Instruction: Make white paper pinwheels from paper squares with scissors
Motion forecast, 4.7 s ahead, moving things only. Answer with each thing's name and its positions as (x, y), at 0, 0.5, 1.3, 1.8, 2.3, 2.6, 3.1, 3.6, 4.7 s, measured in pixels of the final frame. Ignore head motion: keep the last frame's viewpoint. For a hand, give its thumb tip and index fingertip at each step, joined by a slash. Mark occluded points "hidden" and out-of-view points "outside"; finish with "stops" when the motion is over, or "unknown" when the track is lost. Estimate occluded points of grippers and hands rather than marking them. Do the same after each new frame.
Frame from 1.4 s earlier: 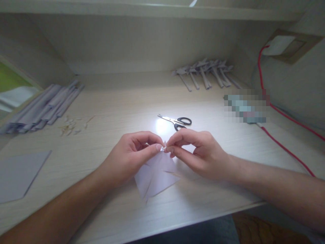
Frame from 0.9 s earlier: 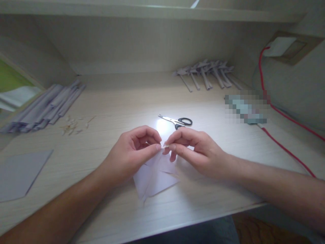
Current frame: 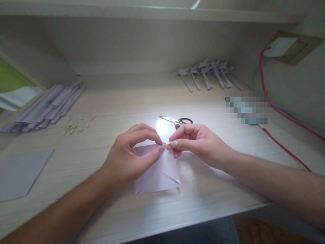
white paper pinwheel: (157, 168) (156, 158) (154, 143) (158, 149) (160, 154) (161, 155) (162, 159) (161, 164) (161, 168)
small cotton swab pin: (168, 144) (166, 150) (171, 134) (165, 140) (166, 142) (167, 143) (167, 146) (167, 148) (167, 151)
left hand: (162, 146)/(163, 147) (162, 150)/(166, 150) (148, 129)/(146, 128) (155, 138)/(161, 137) (158, 144)/(166, 143) (160, 145)/(166, 145) (163, 147)/(167, 151) (163, 145)/(164, 155) (166, 146)/(163, 155)
right hand: (168, 146)/(172, 143) (164, 153)/(168, 152) (171, 135)/(175, 134) (167, 145)/(172, 143) (168, 145)/(173, 145) (170, 145)/(171, 146) (171, 149)/(170, 148) (169, 151)/(170, 149) (170, 154)/(171, 151)

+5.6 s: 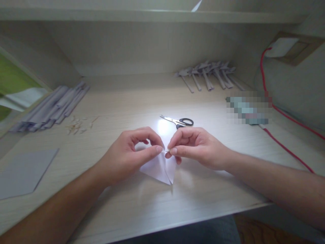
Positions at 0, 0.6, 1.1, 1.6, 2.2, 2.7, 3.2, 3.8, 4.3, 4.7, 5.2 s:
white paper pinwheel: (162, 161) (163, 158) (162, 154) (166, 156) (172, 120) hidden (185, 18) (178, 49) (172, 59) (168, 35) (161, 24)
left hand: (163, 148)/(163, 153) (161, 144)/(162, 145) (158, 146)/(163, 145) (159, 145)/(162, 144) (164, 97)/(169, 102) unknown
right hand: (169, 154)/(170, 151) (170, 149)/(171, 146) (169, 149)/(170, 146) (167, 147)/(169, 143) (182, 108)/(183, 101) unknown

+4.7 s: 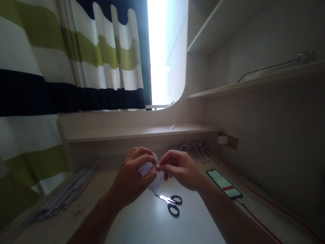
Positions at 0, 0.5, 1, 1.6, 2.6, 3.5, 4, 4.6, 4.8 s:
white paper pinwheel: (154, 174) (152, 173) (155, 159) (154, 156) (156, 157) (157, 159) stops
small cotton swab pin: hidden hidden (164, 153) (162, 155) (157, 163) stops
left hand: (154, 165)/(157, 165) (156, 163)/(156, 158) (149, 158)/(146, 151) (145, 155)/(147, 154) (151, 163)/(154, 161) (150, 164)/(154, 162) (152, 166)/(156, 162) stops
right hand: (157, 169)/(160, 167) (160, 165)/(162, 163) (166, 153)/(168, 152) (162, 156)/(166, 157) (159, 165)/(161, 165) (159, 168)/(160, 167) stops

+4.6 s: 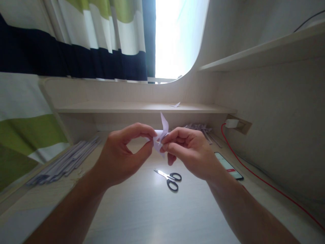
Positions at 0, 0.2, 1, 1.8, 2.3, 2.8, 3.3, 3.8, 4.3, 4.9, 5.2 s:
right hand: (163, 147)/(162, 146) (163, 147)/(162, 146) (165, 144)/(164, 144) (164, 145)/(164, 144) (163, 145)/(162, 145) (165, 143)/(160, 143) (165, 145)/(161, 145) (164, 145)/(164, 143) (165, 143)/(165, 141) (163, 142)/(164, 141) (164, 139)/(165, 139)

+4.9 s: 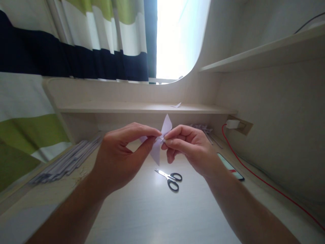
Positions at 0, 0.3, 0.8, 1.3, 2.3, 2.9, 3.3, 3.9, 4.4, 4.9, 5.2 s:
white paper pinwheel: (160, 139) (161, 137) (162, 136) (157, 139) (157, 148) (155, 147) (155, 147) (155, 140) (158, 133) (161, 133) (161, 132)
small cotton swab pin: (164, 138) (165, 137) (164, 137) (163, 141) (162, 146) (161, 146) (161, 146) (162, 143) (168, 135) (163, 140) (163, 140)
left hand: (155, 141)/(162, 135) (156, 139)/(163, 133) (157, 140)/(165, 135) (156, 140)/(159, 138) (156, 146)/(160, 147) (160, 147)/(161, 145) (162, 145)/(161, 144) (158, 143)/(158, 124) (148, 134)/(150, 134) (153, 138)/(161, 137) (154, 138)/(161, 135)
right hand: (165, 142)/(166, 141) (166, 139)/(167, 139) (166, 140)/(167, 140) (164, 142)/(165, 142) (165, 148)/(163, 148) (161, 150)/(160, 144) (162, 150)/(156, 142) (163, 146)/(162, 142) (168, 138)/(167, 134) (165, 145)/(163, 141) (166, 144)/(163, 141)

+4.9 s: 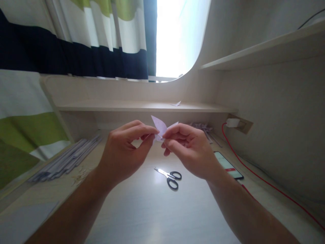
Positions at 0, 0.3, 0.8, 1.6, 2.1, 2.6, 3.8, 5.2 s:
white paper pinwheel: (160, 131) (160, 131) (160, 131) (162, 132) (162, 131) (164, 131) (163, 131) (164, 125)
left hand: (153, 137)/(160, 135) (153, 136)/(161, 133) (154, 136)/(161, 134) (156, 140)/(162, 137) (157, 140)/(164, 140) (157, 143)/(162, 134) (160, 145)/(164, 140) (155, 130)/(145, 128)
right hand: (165, 143)/(163, 140) (166, 142)/(162, 139) (166, 143)/(162, 140) (167, 144)/(162, 142) (169, 144)/(164, 142) (168, 144)/(163, 143) (167, 144)/(164, 145) (167, 140)/(169, 135)

